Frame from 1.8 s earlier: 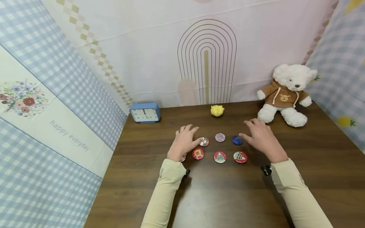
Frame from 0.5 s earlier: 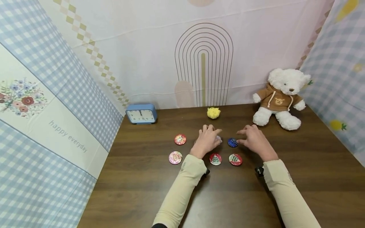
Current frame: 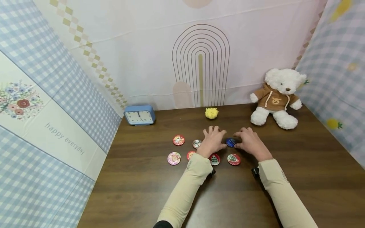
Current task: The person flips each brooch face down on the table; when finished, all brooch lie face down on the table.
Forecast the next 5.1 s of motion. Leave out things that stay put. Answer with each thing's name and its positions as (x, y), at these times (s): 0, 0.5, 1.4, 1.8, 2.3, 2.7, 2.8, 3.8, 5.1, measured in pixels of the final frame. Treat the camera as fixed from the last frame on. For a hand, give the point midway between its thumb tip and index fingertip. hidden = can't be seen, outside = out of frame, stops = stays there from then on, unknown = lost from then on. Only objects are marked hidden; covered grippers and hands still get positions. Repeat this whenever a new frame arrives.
left hand: (228, 138) (230, 140) (230, 141) (233, 141) (231, 140) (231, 140) (231, 140) (230, 141) (219, 139)
right hand: (235, 140) (234, 142) (235, 142) (236, 144) (237, 142) (238, 141) (238, 141) (237, 141) (224, 137)

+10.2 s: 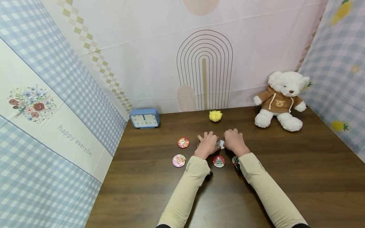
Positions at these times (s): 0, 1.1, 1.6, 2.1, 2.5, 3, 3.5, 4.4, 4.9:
left hand: (220, 144) (216, 144) (211, 144) (204, 147) (202, 148) (202, 148) (202, 148) (202, 142) (201, 141)
right hand: (226, 143) (220, 141) (213, 143) (207, 144) (206, 145) (207, 149) (206, 148) (207, 142) (207, 142)

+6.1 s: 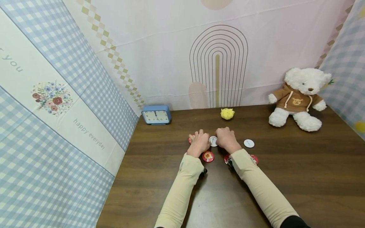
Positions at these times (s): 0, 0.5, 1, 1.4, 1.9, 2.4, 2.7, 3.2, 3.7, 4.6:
left hand: (210, 142) (210, 143) (210, 143) (209, 143) (207, 141) (202, 143) (200, 141) (196, 142) stops
right hand: (219, 140) (219, 140) (219, 139) (219, 139) (218, 140) (211, 140) (206, 142) (200, 141) stops

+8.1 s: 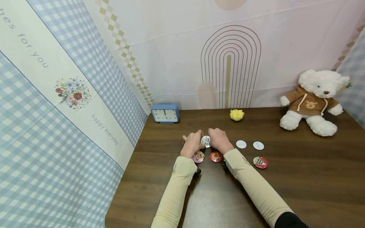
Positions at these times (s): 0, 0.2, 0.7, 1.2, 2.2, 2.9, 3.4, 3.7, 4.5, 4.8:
left hand: (204, 142) (205, 142) (205, 143) (206, 144) (204, 144) (200, 146) (198, 148) (197, 151) (198, 156) (197, 156)
right hand: (213, 138) (213, 139) (213, 140) (214, 140) (213, 141) (207, 147) (205, 151) (203, 153) (202, 158) (203, 158)

